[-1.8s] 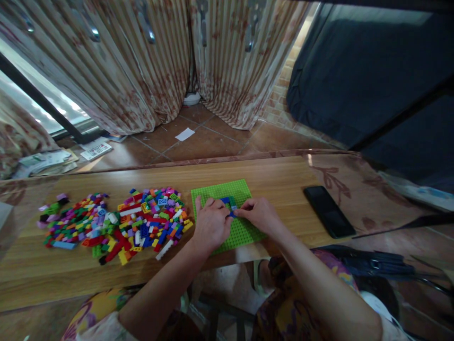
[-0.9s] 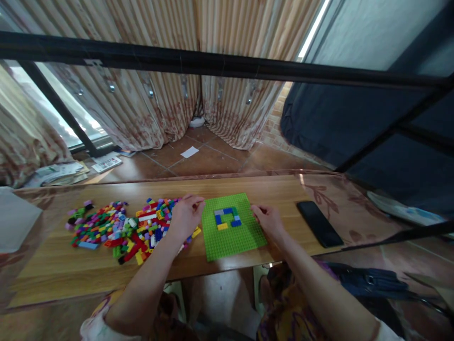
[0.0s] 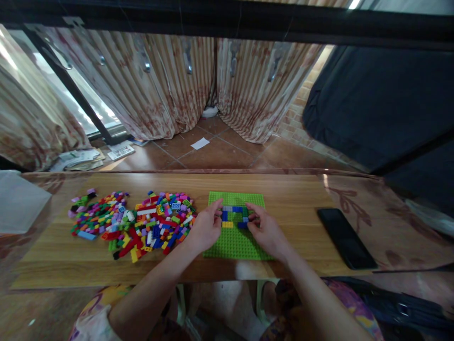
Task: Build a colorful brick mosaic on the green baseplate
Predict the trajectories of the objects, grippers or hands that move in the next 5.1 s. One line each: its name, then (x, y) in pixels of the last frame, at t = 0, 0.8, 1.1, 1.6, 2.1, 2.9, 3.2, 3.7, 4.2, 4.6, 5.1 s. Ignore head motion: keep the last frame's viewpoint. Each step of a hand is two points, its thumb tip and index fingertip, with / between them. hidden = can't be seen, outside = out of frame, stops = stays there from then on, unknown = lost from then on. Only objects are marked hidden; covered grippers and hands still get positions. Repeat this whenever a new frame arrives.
left hand: (218, 219)/(224, 201) (220, 223)/(224, 202) (219, 224)/(224, 203) (220, 228)/(225, 201) (218, 227)/(225, 200) (219, 228)/(225, 200) (219, 228)/(225, 200) stops

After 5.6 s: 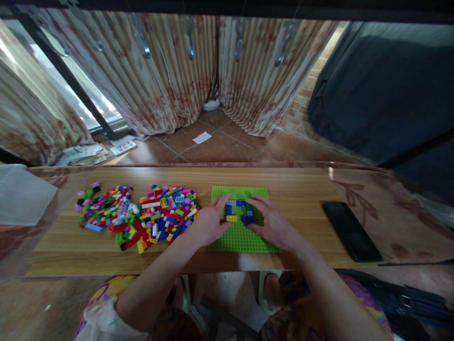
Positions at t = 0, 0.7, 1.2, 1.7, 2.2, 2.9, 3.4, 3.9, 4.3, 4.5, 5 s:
left hand: (229, 223)/(230, 196) (223, 217)/(226, 191) (151, 201)/(162, 195) (143, 212)/(152, 205) (148, 207)/(150, 207) (231, 225)/(232, 230) (222, 221)/(225, 225) (218, 220)/(222, 223) (218, 219)/(222, 221) (219, 219)/(223, 221) (222, 217)/(222, 220)
right hand: (251, 225)/(245, 202) (250, 222)/(246, 200) (252, 210)/(253, 200) (251, 211)/(252, 202) (250, 209)/(249, 203) (241, 228)/(235, 219) (238, 230)/(234, 231) (237, 226)/(232, 228) stops

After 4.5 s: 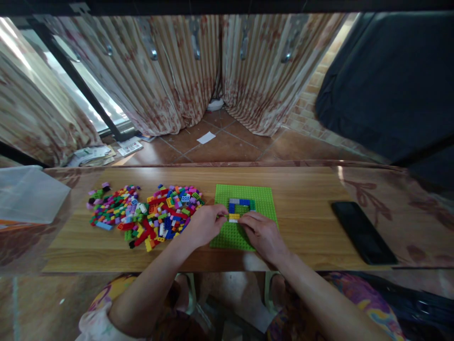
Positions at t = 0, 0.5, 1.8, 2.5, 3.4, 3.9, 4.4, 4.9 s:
left hand: (224, 218)/(229, 221) (228, 216)/(228, 220) (228, 212)/(227, 218) (229, 211)/(226, 219) (229, 213)/(233, 208) (222, 208)/(228, 204) (166, 180)/(170, 175) (159, 180)/(165, 175)
right hand: (243, 224)/(236, 227) (242, 224)/(236, 227) (243, 218)/(236, 222) (243, 219)/(235, 224) (257, 206)/(251, 197) (261, 202)/(256, 195) (247, 214)/(244, 211) (208, 234)/(203, 231)

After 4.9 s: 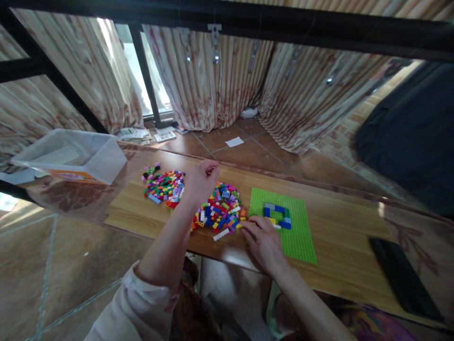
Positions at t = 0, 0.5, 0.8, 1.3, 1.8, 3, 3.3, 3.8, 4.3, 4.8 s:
yellow narrow brick: (240, 225) (247, 226) (286, 232) (286, 224) stops
left hand: (217, 170)/(219, 167) (227, 175)/(229, 174) (251, 194)/(253, 195) (275, 222)/(278, 223) (272, 223)/(280, 223) (273, 229)/(282, 224) (273, 229)/(282, 224) (270, 226)/(282, 222) (252, 194)/(257, 187) (236, 179)/(240, 172)
right hand: (245, 230)/(239, 226) (251, 229)/(247, 229) (292, 236)/(287, 236) (295, 232)/(286, 232) (296, 231)/(286, 232) (290, 221)/(291, 220) (288, 222)/(289, 221) (291, 220)/(290, 222) (306, 215)/(298, 218) (276, 234)/(270, 231)

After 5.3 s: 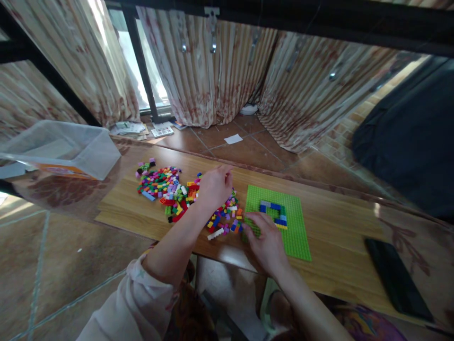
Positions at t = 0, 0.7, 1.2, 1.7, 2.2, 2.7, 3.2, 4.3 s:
small orange brick: (240, 212) (279, 208) (275, 215) stops
left hand: (230, 176)/(233, 169) (239, 183)/(244, 178) (262, 211)/(272, 206) (265, 217)/(271, 215) (267, 219)/(272, 215) (266, 219)/(273, 216) (270, 218)/(272, 216) (273, 219)/(274, 214)
right hand: (245, 223)/(242, 215) (278, 212)/(275, 209) (277, 218)/(273, 216) (276, 218)/(272, 214) (277, 219)/(273, 215) (278, 220)/(273, 215) (277, 219)/(273, 215) (284, 218)/(276, 213)

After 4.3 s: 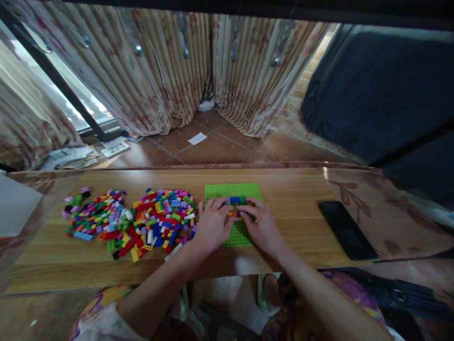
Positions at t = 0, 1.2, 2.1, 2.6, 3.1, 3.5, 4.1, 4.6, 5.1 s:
left hand: (232, 216)/(234, 211) (230, 225)/(236, 216) (232, 226)/(235, 217) (232, 225)/(236, 218) (231, 224)/(236, 221) (230, 225)/(236, 221) (214, 210)/(221, 197) (218, 212)/(224, 200) (203, 199)/(209, 189)
right hand: (243, 211)/(237, 209) (251, 207)/(241, 206) (250, 209)/(239, 209) (249, 210)/(238, 209) (248, 210)/(237, 210) (247, 211)/(237, 210) (252, 207)/(245, 197) (251, 207)/(243, 198) (245, 208)/(242, 200)

